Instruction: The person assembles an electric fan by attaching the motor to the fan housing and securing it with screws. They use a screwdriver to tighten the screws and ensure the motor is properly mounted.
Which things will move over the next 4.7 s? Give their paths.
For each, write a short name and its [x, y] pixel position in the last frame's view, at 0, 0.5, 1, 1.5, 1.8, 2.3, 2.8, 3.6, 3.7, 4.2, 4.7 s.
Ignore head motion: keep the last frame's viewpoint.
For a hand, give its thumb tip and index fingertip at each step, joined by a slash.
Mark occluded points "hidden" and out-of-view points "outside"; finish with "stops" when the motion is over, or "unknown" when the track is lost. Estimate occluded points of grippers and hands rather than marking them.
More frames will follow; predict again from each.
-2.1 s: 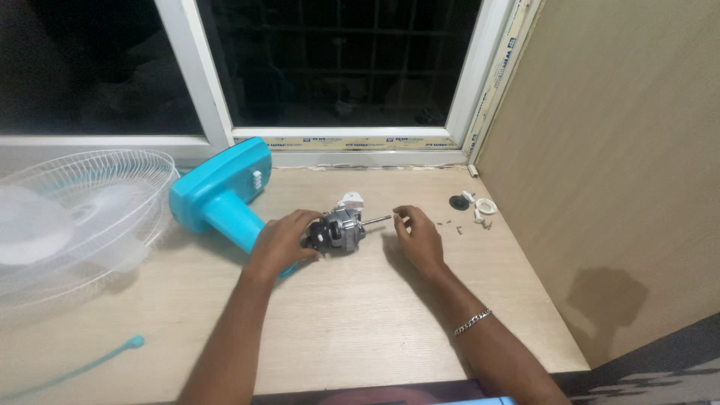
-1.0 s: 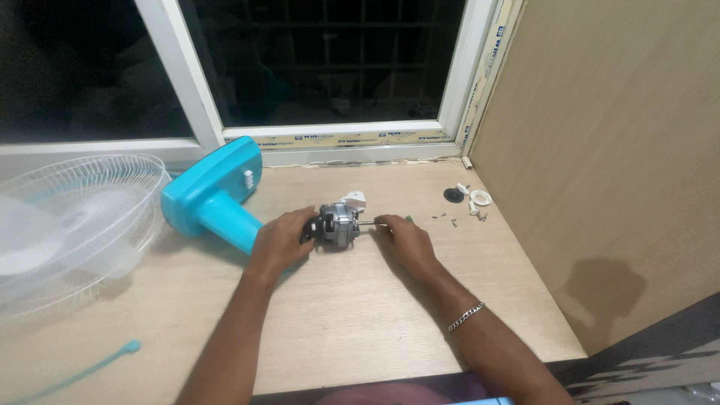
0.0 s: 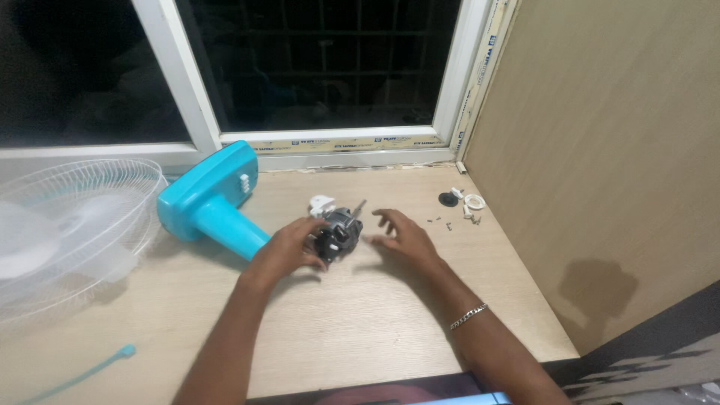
white plastic gear pin: [467, 210] [467, 210] [466, 211] [466, 211] [446, 197] [359, 230] [357, 232] stops
left hand: [325, 270]/[328, 226] [343, 263]/[340, 219] [348, 269]/[351, 226] [344, 270]/[349, 224] [351, 266]/[349, 224] [347, 257]/[344, 222] [346, 255]/[345, 225] [350, 251]/[342, 234] [348, 246]/[342, 233] [348, 241]/[342, 232] [343, 262]/[340, 217]
right hand: [368, 241]/[375, 222] [380, 241]/[384, 221] [461, 211]/[471, 204] [460, 218]/[471, 214] [449, 203]/[450, 196] [366, 233]/[362, 228] [367, 234]/[363, 232] [366, 238]/[360, 235] [362, 241]/[357, 237] [365, 232]/[359, 233] [365, 239]/[359, 228]

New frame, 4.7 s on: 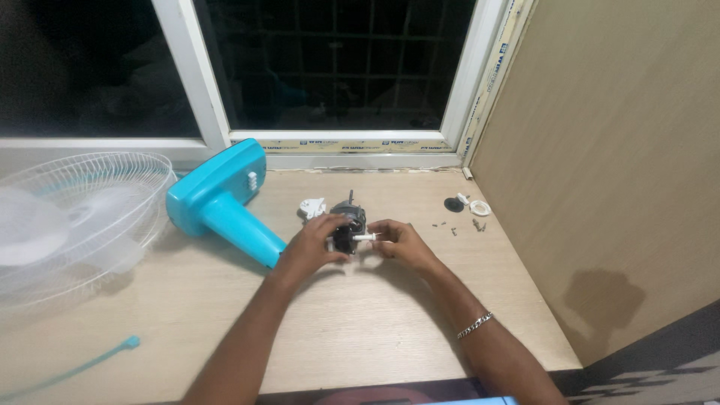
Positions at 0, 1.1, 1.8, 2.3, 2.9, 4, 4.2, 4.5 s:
white plastic gear pin: [364, 237] [355, 235] [346, 241] [347, 240] stops
left hand: [351, 263]/[350, 219] [322, 242]/[327, 225] [324, 224]/[327, 215] [338, 240]/[331, 227] stops
right hand: [374, 241]/[368, 230] [366, 240]/[357, 235] [339, 248]/[339, 241] [344, 251]/[344, 245] [349, 246]/[350, 235] [348, 247]/[349, 241] [356, 238]/[352, 239] [346, 247]/[346, 236]

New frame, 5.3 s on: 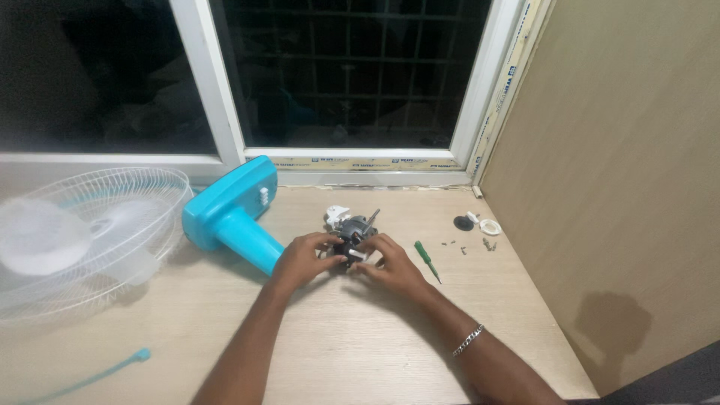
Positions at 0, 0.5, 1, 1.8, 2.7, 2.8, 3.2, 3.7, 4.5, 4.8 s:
left hand: [344, 261]/[341, 243] [347, 263]/[344, 243] [347, 264]/[344, 243] [346, 262]/[343, 242] [345, 262]/[343, 242] [346, 261]/[342, 242] [345, 263]/[342, 243] [345, 264]/[340, 246] [237, 224]/[204, 235] [267, 242]/[246, 237]
right hand: [351, 266]/[351, 261] [356, 265]/[356, 259] [362, 261]/[362, 262] [360, 263]/[359, 258] [359, 259]/[360, 257] [363, 260]/[360, 260] [360, 265]/[358, 256] [358, 265]/[354, 258] [353, 261]/[358, 241] [337, 249]/[353, 209]

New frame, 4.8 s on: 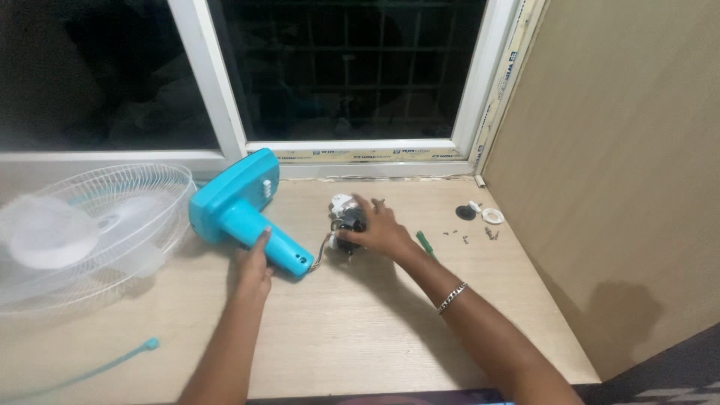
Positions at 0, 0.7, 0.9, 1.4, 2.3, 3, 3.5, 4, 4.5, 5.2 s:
metal fan motor with white bracket: [353, 226] [367, 237] [368, 237] [373, 242] [371, 241] stops
turquoise fan base: [238, 210] [238, 210] [234, 212] [231, 214] [231, 211] [232, 210] [233, 211] [237, 220] [242, 226] [243, 228]
left hand: [269, 233]/[249, 229] [293, 235]/[266, 214] [327, 268]/[324, 255] [310, 258]/[325, 229] [294, 286]/[312, 262] [308, 266]/[314, 257] [310, 270]/[314, 244] [304, 269]/[308, 236] [315, 271]/[316, 237] [342, 266]/[335, 231]
right hand: [338, 239]/[354, 199] [361, 269]/[370, 205] [366, 270]/[369, 209] [379, 277]/[369, 215] [364, 278]/[360, 224] [346, 267]/[351, 231] [346, 268]/[332, 254] [334, 261]/[337, 255] [338, 260]/[338, 254] [370, 207]/[364, 211]

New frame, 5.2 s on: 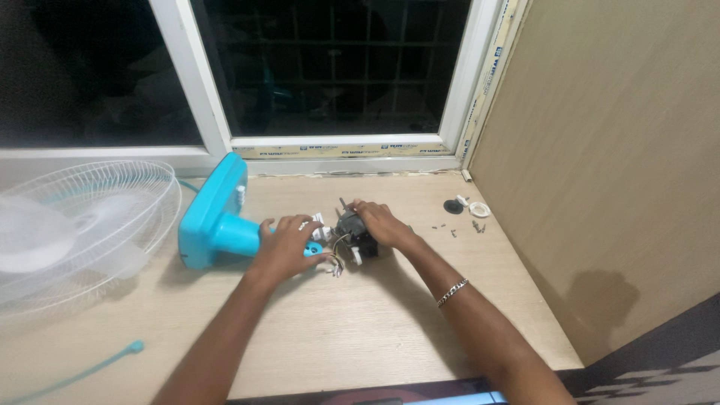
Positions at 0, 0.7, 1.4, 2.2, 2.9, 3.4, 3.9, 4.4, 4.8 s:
metal fan motor with white bracket: [357, 232] [356, 231] [359, 233] [362, 230] [352, 236] [379, 237] [372, 242] [364, 247] [371, 240]
turquoise fan base: [227, 226] [224, 224] [217, 224] stops
white plastic gear pin: hidden hidden [382, 240] [389, 234] hidden hidden hidden hidden [405, 239]
left hand: [330, 262]/[322, 227] [321, 259]/[323, 250] [316, 254]/[316, 247] [325, 254]/[324, 239] [312, 245]/[309, 221] [334, 227]/[336, 197] [273, 244]/[254, 243] [265, 239]/[259, 239] [266, 236]/[266, 236]
right hand: [357, 202]/[351, 207] [372, 229]/[382, 237] [381, 229]/[385, 249] [384, 234]/[386, 235] [336, 254]/[331, 211] [362, 250]/[361, 216] [356, 264]/[354, 234] [341, 270]/[340, 248] [337, 260]/[341, 256]

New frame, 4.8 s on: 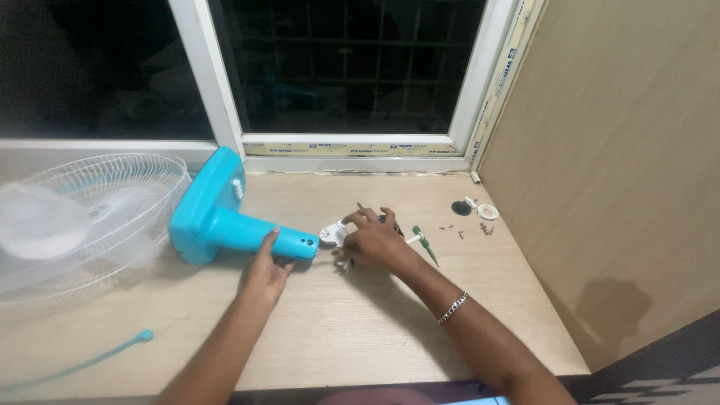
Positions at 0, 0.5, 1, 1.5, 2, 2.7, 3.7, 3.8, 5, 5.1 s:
turquoise fan base: [223, 220] [239, 226] [233, 227] [219, 229] [242, 220] [244, 219] [239, 218] [237, 218] [232, 221] [232, 221]
left hand: [274, 231]/[275, 232] [295, 237]/[299, 236] [291, 238]/[293, 237] [278, 226]/[280, 225] [298, 224]/[303, 220] [313, 226]/[308, 216] [309, 223]/[302, 213] [307, 221]/[300, 212] stops
right hand: [344, 257]/[348, 253] [338, 246]/[344, 231] [347, 256]/[361, 241] [352, 253]/[358, 237] [352, 251]/[359, 234] [385, 204]/[395, 201] [375, 228]/[380, 224] stops

